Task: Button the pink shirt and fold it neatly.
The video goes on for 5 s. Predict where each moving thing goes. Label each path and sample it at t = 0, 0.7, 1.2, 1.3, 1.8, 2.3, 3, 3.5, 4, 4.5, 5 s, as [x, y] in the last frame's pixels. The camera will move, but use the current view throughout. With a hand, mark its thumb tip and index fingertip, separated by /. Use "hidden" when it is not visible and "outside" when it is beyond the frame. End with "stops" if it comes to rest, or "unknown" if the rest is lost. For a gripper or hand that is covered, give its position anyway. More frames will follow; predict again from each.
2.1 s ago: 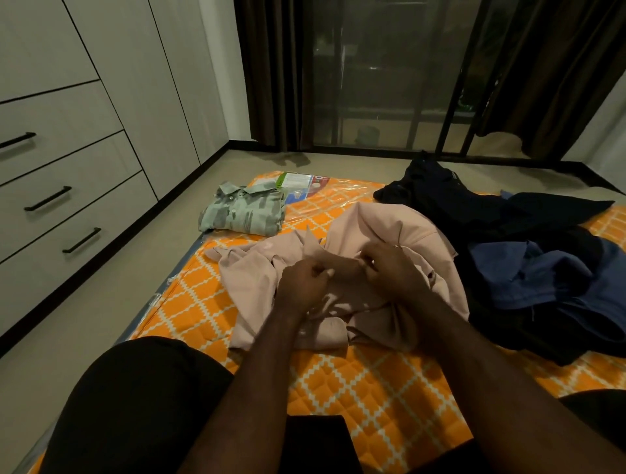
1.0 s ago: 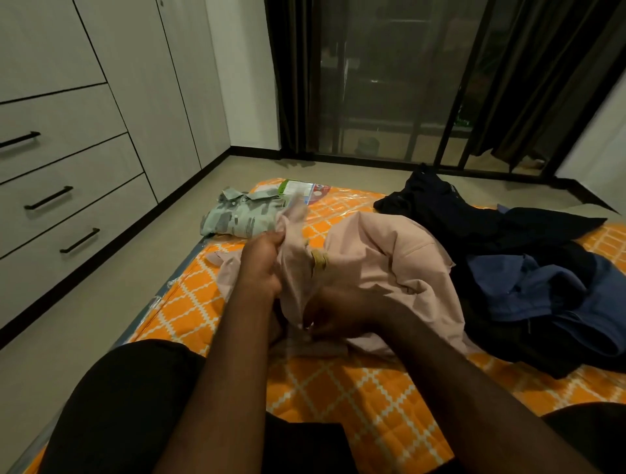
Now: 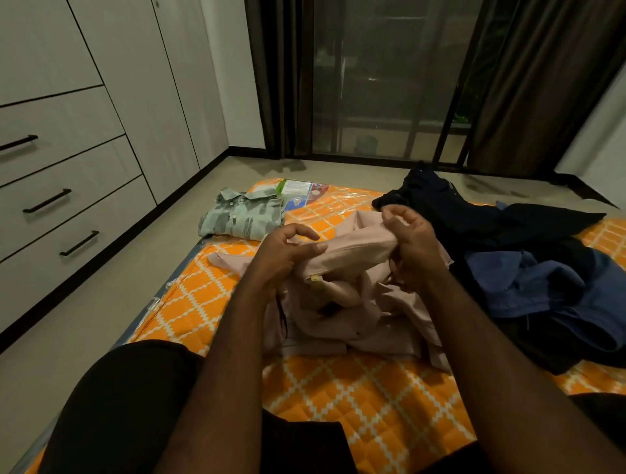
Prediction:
pink button-up shirt: [347, 293] [354, 295] [375, 253] [383, 247] [363, 243] [367, 314] [355, 301] stops
left hand: [326, 246]/[317, 243] [300, 239]/[296, 242] [306, 184]/[299, 197] [310, 185]/[307, 196] [267, 67]/[286, 36] [351, 260]/[338, 255] [340, 250]/[336, 259] [341, 255]/[344, 266] [346, 256]/[352, 263] stops
right hand: [384, 213]/[379, 213] [361, 233]/[358, 224] [391, 20]/[375, 23] outside [510, 13]/[515, 25] [387, 236]/[384, 209] [362, 261]/[364, 235] [357, 256]/[368, 225] [356, 260]/[368, 225] [355, 263]/[365, 226] [349, 253]/[364, 215]

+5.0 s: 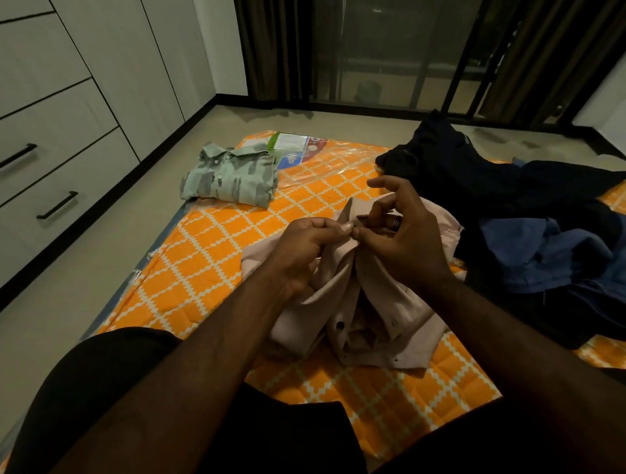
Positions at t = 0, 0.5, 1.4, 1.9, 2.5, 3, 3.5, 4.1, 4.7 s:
left hand: [348, 231]/[351, 236] [346, 226]/[352, 227] [346, 220]/[346, 218] [340, 225]/[339, 226] [343, 229]/[344, 213] [342, 223]/[344, 213] [345, 222]/[342, 223] [332, 270]/[324, 255] [344, 257]/[349, 244]
right hand: [351, 226]/[371, 180] [356, 223]/[379, 175] [359, 223]/[383, 183] [355, 224]/[365, 196] [350, 223]/[365, 188] [341, 231]/[349, 198] [342, 261]/[349, 264] [351, 264]/[347, 247] [349, 249]/[365, 244]

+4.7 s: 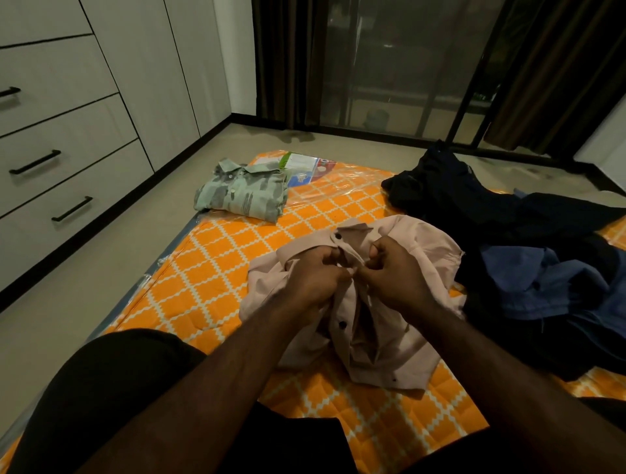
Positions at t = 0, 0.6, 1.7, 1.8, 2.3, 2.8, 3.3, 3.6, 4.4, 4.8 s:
left hand: [349, 274]/[355, 261] [348, 268]/[349, 258] [340, 269]/[343, 213] [342, 268]/[354, 217] [346, 255]/[345, 258] [347, 254]/[347, 249] [350, 259]/[358, 250] [352, 259]/[360, 250] [353, 264]/[352, 239] [348, 263]/[352, 253]
right hand: [355, 267]/[370, 263] [360, 271]/[375, 264] [349, 276]/[360, 261] [350, 273]/[360, 262] [356, 260]/[370, 260] [358, 257]/[359, 247] [367, 262]/[375, 251] [365, 265]/[379, 253] [367, 267]/[375, 249] [362, 271]/[373, 252]

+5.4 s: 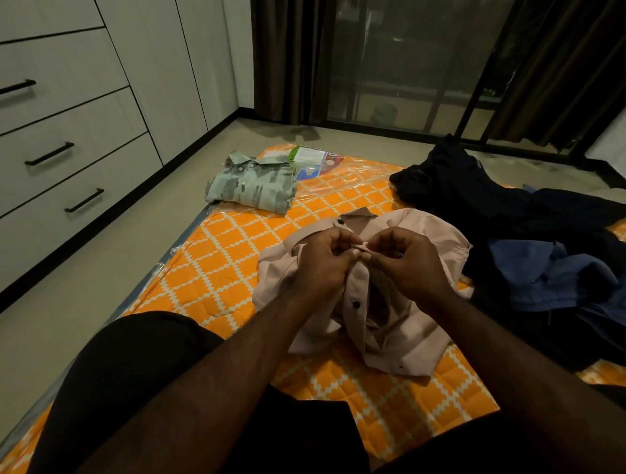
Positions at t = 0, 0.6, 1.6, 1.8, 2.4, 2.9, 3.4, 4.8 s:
left hand: [354, 252]/[358, 243] [361, 248]/[360, 248] [354, 252]/[361, 247] [366, 242]/[364, 238] [374, 282]/[358, 275] [366, 286]/[357, 287] [358, 266]/[357, 260] [366, 262]/[366, 255]
right hand: [362, 255]/[369, 246] [362, 254]/[373, 253] [370, 252]/[371, 243] [372, 246]/[380, 244] [389, 239]/[402, 233] [392, 284]/[397, 285] [392, 270]/[391, 273] [372, 269]/[373, 263]

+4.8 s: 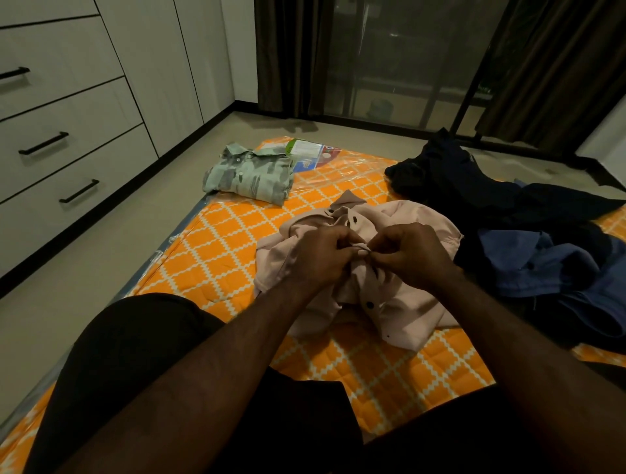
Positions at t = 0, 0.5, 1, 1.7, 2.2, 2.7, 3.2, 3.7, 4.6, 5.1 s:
left hand: [363, 248]/[362, 242] [361, 240]/[355, 246] [351, 242]/[351, 236] [361, 235]/[358, 226] [348, 233]/[353, 229] [343, 229]/[351, 228] [349, 234]/[357, 234] [367, 241]/[361, 237] [369, 240]/[362, 236] [354, 237]/[355, 239]
right hand: [368, 256]/[369, 250] [374, 237]/[366, 238] [366, 253]/[369, 252] [363, 247]/[368, 233] [368, 242]/[364, 236] [368, 237]/[362, 232] [369, 245]/[368, 239] [366, 244]/[363, 246] [382, 248]/[372, 256] [368, 246]/[358, 257]

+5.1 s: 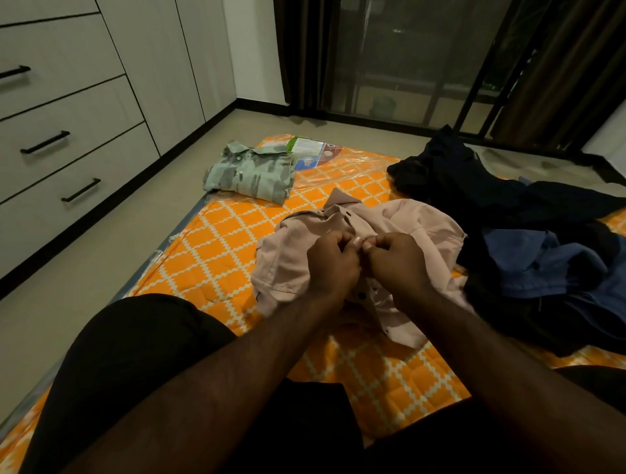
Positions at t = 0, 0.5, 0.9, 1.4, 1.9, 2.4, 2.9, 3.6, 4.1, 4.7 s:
left hand: [354, 236]/[356, 239] [362, 234]/[363, 241] [362, 238]/[355, 233] [336, 216]/[329, 207] [356, 242]/[348, 247] [348, 240]/[340, 215] [339, 247]/[337, 225] [322, 239]/[331, 229] [342, 248]/[342, 231] [337, 245]/[338, 203]
right hand: [369, 245]/[358, 257] [374, 244]/[362, 244] [373, 230]/[368, 235] [360, 264]/[362, 260] [352, 256]/[361, 247] [371, 245]/[360, 239] [353, 251]/[356, 246] [349, 246]/[365, 240] [343, 250]/[340, 235] [357, 227]/[361, 219]

